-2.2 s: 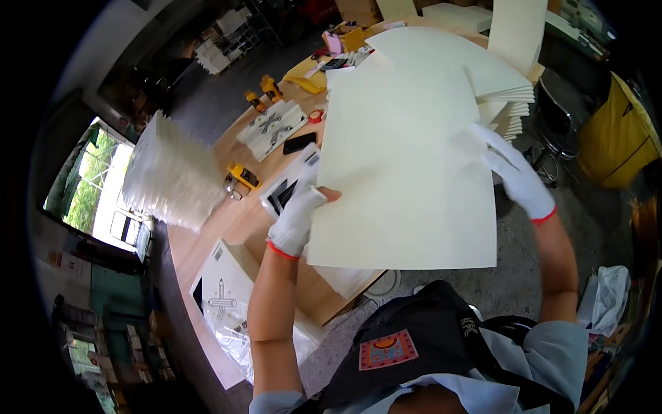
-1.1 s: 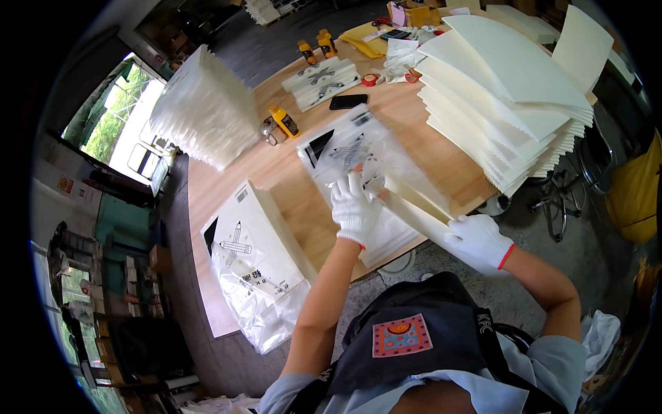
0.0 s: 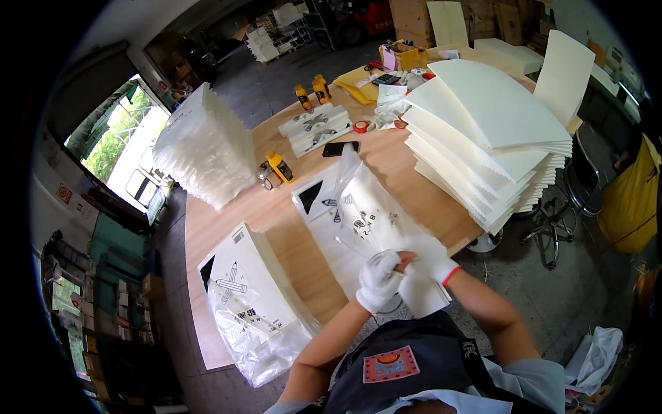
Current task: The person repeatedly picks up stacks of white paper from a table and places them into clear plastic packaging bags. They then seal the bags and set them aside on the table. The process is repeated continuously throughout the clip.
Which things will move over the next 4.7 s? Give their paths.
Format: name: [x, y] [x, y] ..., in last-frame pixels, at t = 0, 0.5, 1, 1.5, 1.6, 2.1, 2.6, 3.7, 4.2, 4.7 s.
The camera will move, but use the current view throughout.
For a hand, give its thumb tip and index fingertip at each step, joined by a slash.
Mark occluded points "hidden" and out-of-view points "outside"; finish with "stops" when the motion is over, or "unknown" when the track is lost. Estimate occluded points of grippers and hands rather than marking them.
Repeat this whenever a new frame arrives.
stack of white paper: [393, 243] [374, 259] [377, 273] [370, 250] [379, 246] [372, 245] [371, 261] [243, 293] stops
clear printed plastic bag: [370, 215] [352, 240] [370, 251] [370, 254] [379, 252] [374, 255] [373, 268] [247, 303] stops
clear printed plastic bag: [323, 212] [323, 212] [323, 212] [323, 212] [323, 212] [323, 212] [323, 212] [323, 212] [379, 216] [386, 218]
left hand: [405, 272]/[414, 263] [395, 281]/[398, 275] [346, 318]/[343, 323] [355, 322]/[347, 325] [360, 331]/[351, 334] [357, 335]/[353, 337] [357, 325]/[358, 323] [350, 351]/[349, 346] [377, 263]/[373, 256] [374, 265]/[369, 263]
right hand: [402, 259]/[403, 255] [410, 244]/[408, 232] [437, 296]/[445, 295] [429, 313]/[421, 303] [441, 302]/[443, 299] [451, 286]/[453, 297] [436, 300]/[427, 303] [389, 317]/[387, 319] [414, 301]/[408, 303] [403, 274]/[396, 276]

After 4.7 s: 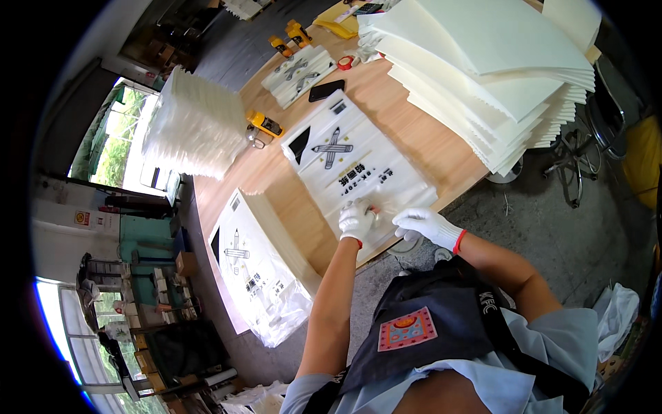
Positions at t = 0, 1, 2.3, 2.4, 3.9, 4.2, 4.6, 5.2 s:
stack of white paper: [502, 33] [502, 33] [455, 104] [445, 108] [388, 183] [385, 212] [383, 215] [376, 215]
clear printed plastic bag: [355, 174] [347, 188] [365, 227] [365, 227] [344, 184] [339, 197] [359, 193] [373, 222]
left hand: [375, 210]/[370, 209] [365, 157]/[365, 140] [372, 119]/[385, 112] [362, 123]/[375, 114] [425, 231]/[436, 224] [392, 231]/[390, 224] [354, 248]/[348, 251] [357, 282]/[355, 288]
right hand: [401, 221]/[395, 224] [376, 180]/[375, 167] [534, 120]/[543, 90] [538, 119]/[546, 92] [396, 208]/[398, 193] [401, 249]/[395, 229] [428, 215]/[438, 211] [442, 257]/[455, 256]

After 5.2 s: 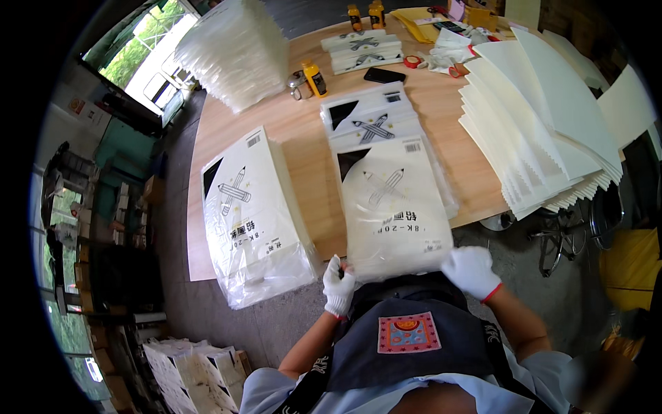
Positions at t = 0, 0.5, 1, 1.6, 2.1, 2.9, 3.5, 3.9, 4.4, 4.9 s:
stack of white paper: [394, 209] [386, 205] [387, 201] [235, 197] [245, 205] stops
clear printed plastic bag: [394, 214] [387, 215] [388, 213] [238, 214] [248, 221] stops
clear printed plastic bag: [372, 119] [372, 119] [372, 119] [372, 119] [372, 119] [403, 166] [399, 165] [411, 166] [426, 173] [441, 184]
left hand: [350, 268]/[346, 273] [337, 275]/[334, 278] [355, 259]/[356, 256] [200, 286]/[202, 278] [321, 286]/[323, 286] [392, 202]/[388, 200] [388, 189]/[385, 190] [376, 137]/[377, 121] [434, 198]/[443, 181] [415, 169]/[422, 132]
right hand: [446, 270]/[456, 273] [429, 239]/[420, 241] [443, 274]/[441, 278] [308, 230]/[306, 235] [365, 280]/[361, 273] [416, 270]/[414, 264] [411, 230]/[407, 226] [416, 196]/[418, 193] [403, 179]/[402, 170] [552, 138]/[556, 126]

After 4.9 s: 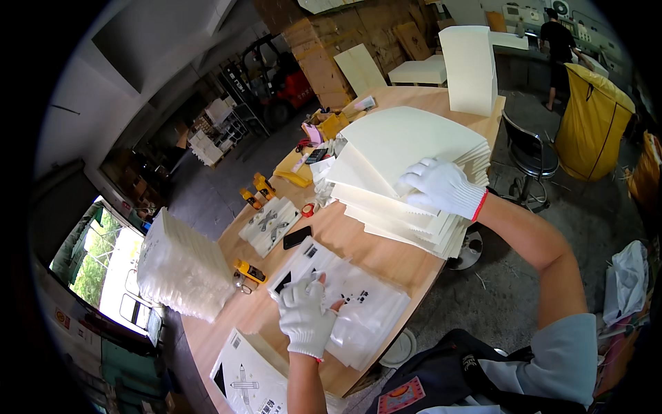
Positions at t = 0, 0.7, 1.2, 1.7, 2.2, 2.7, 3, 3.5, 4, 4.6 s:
stack of white paper: [414, 143] [400, 229] [413, 241] [382, 333] [373, 310] [370, 300] [362, 288] [370, 327] [362, 337] [348, 323]
clear printed plastic bag: [352, 305] [349, 333] [349, 333] [325, 306] [315, 311] [302, 298] [325, 302] [344, 314] [361, 340] [353, 330]
left hand: [340, 303]/[324, 279] [343, 263]/[349, 256] [423, 341]/[401, 305] [320, 318]/[314, 305] [389, 337]/[395, 329] [374, 332]/[381, 317] [408, 304]/[411, 289] [371, 362]/[366, 361] [394, 394]/[387, 396] [357, 373]/[358, 373]
right hand: [411, 193]/[408, 181] [456, 217]/[454, 186] [422, 294]/[422, 282] [426, 332]/[431, 322] [388, 308]/[383, 310] [381, 297]/[374, 295] [387, 318]/[377, 305] [417, 305]/[416, 295] [445, 346]/[453, 340] [411, 319]/[407, 324]

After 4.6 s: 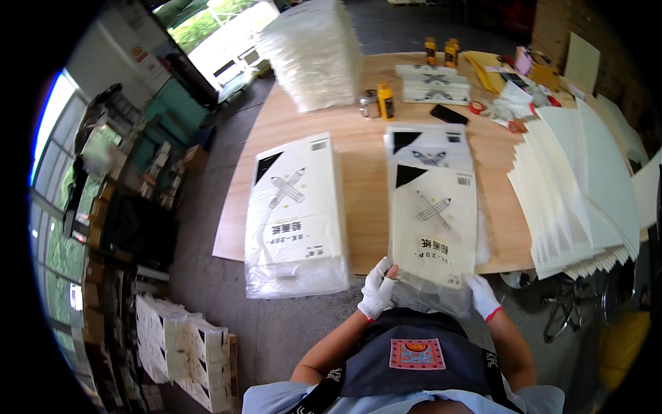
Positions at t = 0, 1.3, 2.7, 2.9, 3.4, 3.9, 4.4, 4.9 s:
stack of white paper: [433, 225] [299, 199] stops
clear printed plastic bag: [433, 236] [301, 217] stops
stack of white paper: [605, 166] [605, 166] [605, 166] [603, 178] [599, 172] [545, 211] [532, 201] [466, 252]
clear printed plastic bag: [429, 148] [435, 198] [464, 202] [468, 210] [472, 222] [462, 254] [462, 216] [423, 203]
left hand: [392, 271]/[391, 269] [433, 237]/[429, 231] [447, 219]/[458, 200] [466, 225]/[475, 200] [516, 223]/[526, 206] [516, 194]/[520, 197] [503, 265]/[517, 218] [452, 283]/[467, 267]
right hand: [465, 275]/[456, 274] [444, 304]/[442, 300] [488, 243]/[485, 234] [582, 206]/[584, 194] [596, 195]/[595, 184] [581, 269]/[601, 243] [523, 252]/[529, 246] [487, 270]/[483, 266]

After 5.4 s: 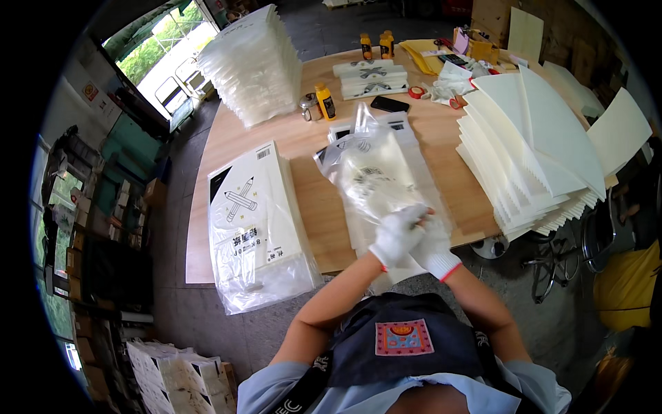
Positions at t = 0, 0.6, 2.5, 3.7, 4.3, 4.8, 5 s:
stack of white paper: [388, 207] [387, 242] [251, 212] stops
clear printed plastic bag: [378, 186] [380, 202] [252, 227] stops
clear printed plastic bag: [398, 135] [398, 135] [398, 135] [393, 189] [405, 184] [420, 197] [419, 185]
left hand: [411, 225]/[421, 214] [339, 251]/[337, 255] [306, 307]/[302, 306] [367, 159]/[369, 154] [406, 201]/[406, 178] [447, 184]/[450, 165] [488, 189]/[489, 177]
right hand: [402, 240]/[407, 222] [432, 238]/[440, 240] [339, 299]/[340, 303] [416, 228]/[424, 237] [402, 213]/[398, 203] [536, 150]/[538, 142] [545, 141]/[546, 138]

